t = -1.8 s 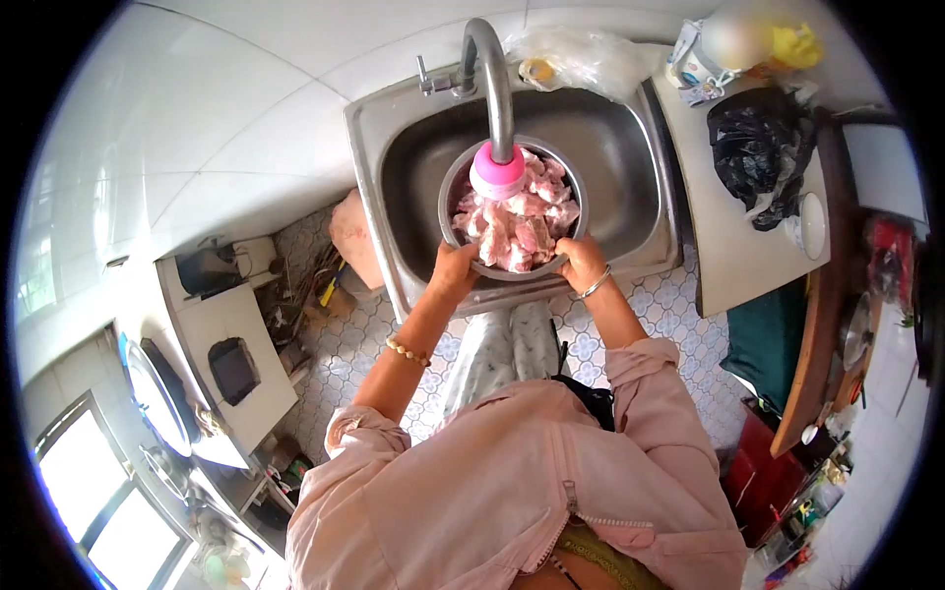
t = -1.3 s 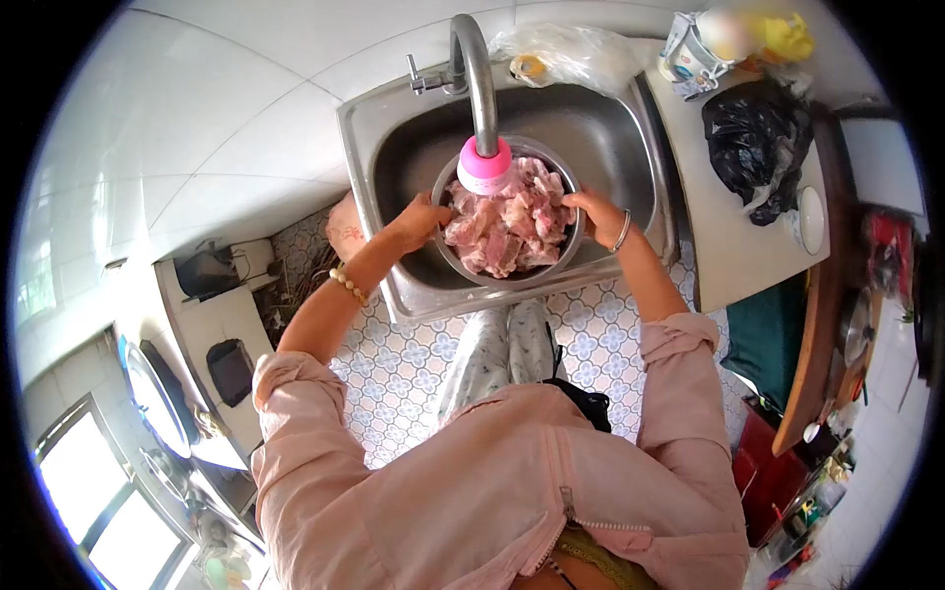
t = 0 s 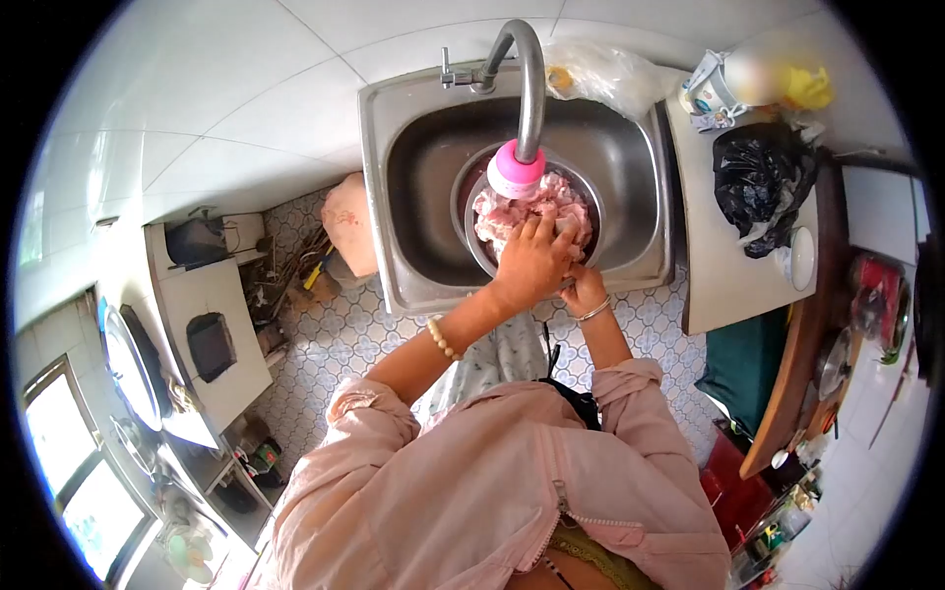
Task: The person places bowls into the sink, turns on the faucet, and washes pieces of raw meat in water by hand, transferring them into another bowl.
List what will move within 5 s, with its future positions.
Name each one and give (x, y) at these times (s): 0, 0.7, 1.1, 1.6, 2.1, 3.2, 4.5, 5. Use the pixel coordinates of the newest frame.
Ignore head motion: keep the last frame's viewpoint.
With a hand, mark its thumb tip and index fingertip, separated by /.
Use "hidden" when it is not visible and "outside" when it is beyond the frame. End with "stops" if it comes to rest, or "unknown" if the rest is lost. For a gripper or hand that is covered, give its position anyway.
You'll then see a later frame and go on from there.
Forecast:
steel bowl of raw meat pieces: (533, 218) (533, 222) (539, 215) (515, 211) (523, 217) (556, 229) (564, 211) (569, 207)
left hand: (566, 259)/(571, 228) (560, 236)/(547, 192) (560, 268)/(575, 239) (448, 120)/(453, 110) (461, 54)/(463, 54) (580, 256)/(547, 185) (592, 247)/(554, 173) (589, 245)/(556, 168)
right hand: (564, 266)/(561, 239) (562, 270)/(557, 246) (574, 260)/(565, 242) (551, 252)/(549, 243) (558, 260)/(554, 242) (594, 273)/(587, 241) (605, 241)/(616, 200) (608, 241)/(628, 194)

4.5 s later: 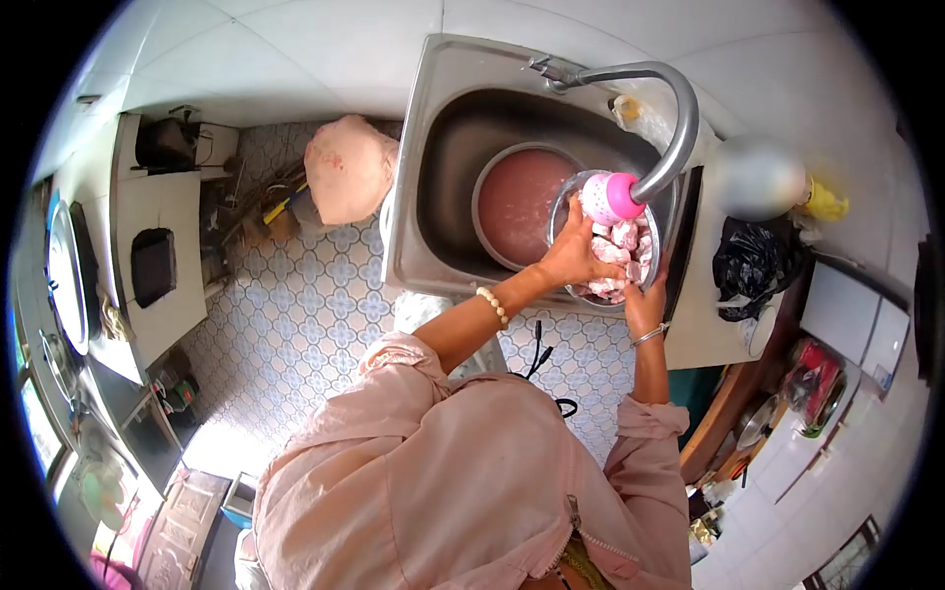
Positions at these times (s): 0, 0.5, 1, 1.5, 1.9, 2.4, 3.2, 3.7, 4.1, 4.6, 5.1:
steel bowl of raw meat pieces: (604, 237) (609, 236) (614, 237) (620, 239) (622, 242) (619, 242) (596, 245) (633, 300) (687, 339) (699, 337) (699, 337)
left hand: (620, 280)/(607, 200) (620, 277)/(612, 197) (624, 278)/(619, 204) (624, 278)/(622, 219) (626, 278)/(624, 216) (623, 279)/(622, 212) (614, 281)/(621, 206) (570, 233)/(576, 221) (550, 241)/(556, 226) (556, 223)/(570, 205) (535, 215)/(545, 198)
right hand: (630, 277)/(653, 245) (633, 278)/(663, 243) (640, 285)/(673, 246) (642, 290)/(678, 252) (642, 290)/(680, 250) (639, 285)/(679, 245) (616, 297)/(619, 266) (643, 358)/(648, 330) (675, 385)/(680, 365) (673, 390)/(666, 375) (622, 246)/(625, 232)

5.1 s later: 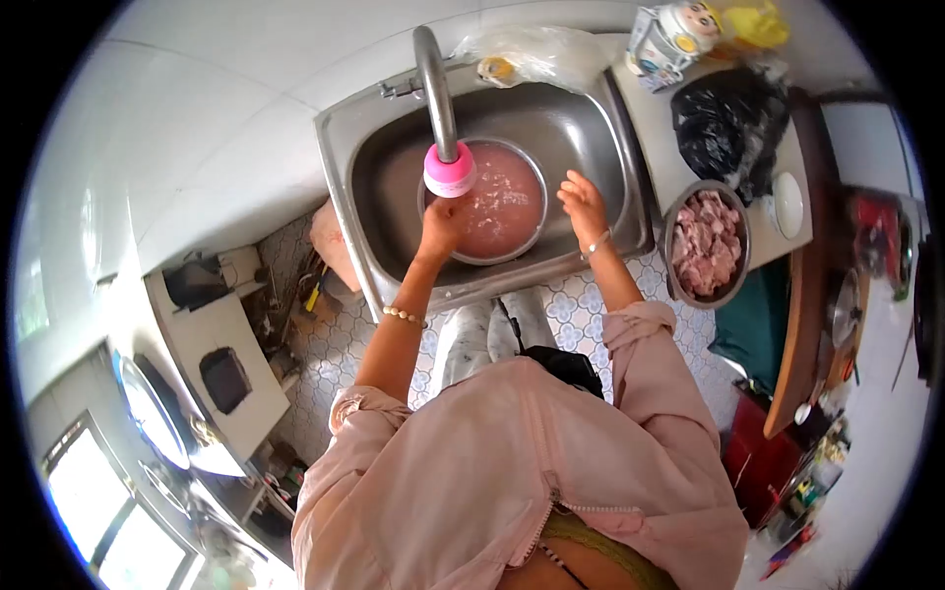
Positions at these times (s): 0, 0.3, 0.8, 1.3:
left hand: (465, 210)/(468, 190) (449, 202)/(445, 197) (431, 217)/(418, 217) (407, 209)/(400, 213)
right hand: (561, 193)/(564, 177) (544, 174)/(540, 169) (538, 168)/(533, 168) (534, 156)/(531, 156)

